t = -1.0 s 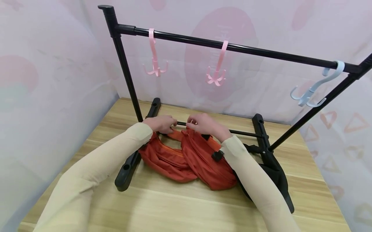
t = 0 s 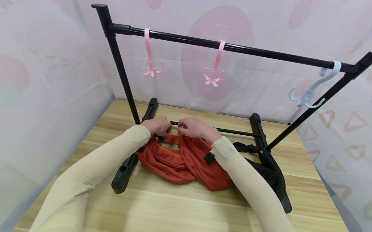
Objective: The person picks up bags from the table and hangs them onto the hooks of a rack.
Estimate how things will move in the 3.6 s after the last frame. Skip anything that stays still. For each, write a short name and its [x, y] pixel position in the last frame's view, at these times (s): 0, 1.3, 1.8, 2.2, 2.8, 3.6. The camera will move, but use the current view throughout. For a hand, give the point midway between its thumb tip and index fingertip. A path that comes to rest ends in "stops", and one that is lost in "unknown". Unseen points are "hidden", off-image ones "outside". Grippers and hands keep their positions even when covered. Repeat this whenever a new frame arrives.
red waist bag with orange strap: [164, 162] [162, 162] [161, 163] [160, 163] [160, 164] [158, 168]
left hand: [162, 136] [166, 125] [167, 123] [168, 125] [168, 126] [169, 119]
right hand: [173, 129] [171, 133] [172, 128] [172, 125] [173, 121] [175, 126]

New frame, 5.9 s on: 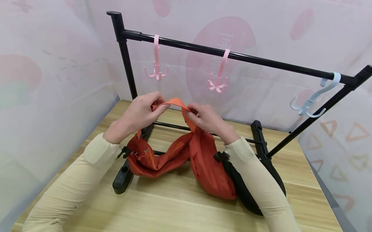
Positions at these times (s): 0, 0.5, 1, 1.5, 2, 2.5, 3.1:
red waist bag with orange strap: [157, 161] [154, 157] [152, 147] [154, 147] [157, 143] [156, 141] [153, 130]
left hand: [162, 107] [158, 105] [152, 99] [147, 94] [142, 87] [137, 83] [131, 73]
right hand: [181, 114] [178, 110] [176, 104] [174, 99] [171, 93] [170, 86] [166, 75]

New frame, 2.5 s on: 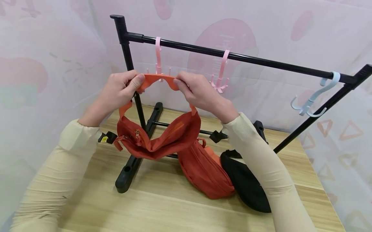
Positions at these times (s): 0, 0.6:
red waist bag with orange strap: [158, 140] [154, 130]
left hand: [140, 84] [133, 74]
right hand: [171, 87] [168, 76]

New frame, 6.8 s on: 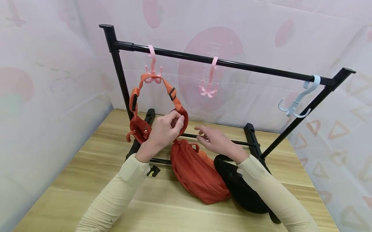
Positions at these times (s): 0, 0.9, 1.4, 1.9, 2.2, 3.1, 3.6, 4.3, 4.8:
left hand: [178, 120] [193, 131] [194, 137] [195, 139] [196, 141] [194, 143] [192, 144] [195, 147] [196, 149]
right hand: [190, 133] [196, 142] [195, 148] [196, 152] [197, 155] [198, 155] [198, 150] stops

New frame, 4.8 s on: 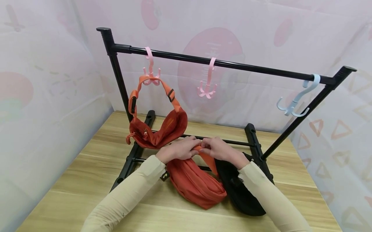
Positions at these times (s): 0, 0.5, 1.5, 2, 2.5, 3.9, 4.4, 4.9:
red waist bag with orange strap: [196, 182] [195, 183] [193, 184] [194, 183] [196, 182] [191, 179] [191, 174] [191, 165]
left hand: [196, 151] [193, 148] [191, 146] [192, 147] [192, 144] [182, 134] [178, 127] [179, 126]
right hand: [196, 151] [198, 156] [202, 148] [202, 144] [202, 139] [203, 128] [206, 127] [208, 124]

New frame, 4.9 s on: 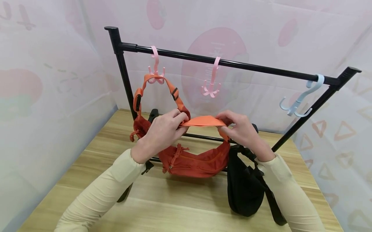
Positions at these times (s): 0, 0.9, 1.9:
red waist bag with orange strap: [195, 162] [197, 154] [205, 150]
left hand: [183, 124] [183, 119] [182, 102]
right hand: [211, 123] [215, 114] [219, 105]

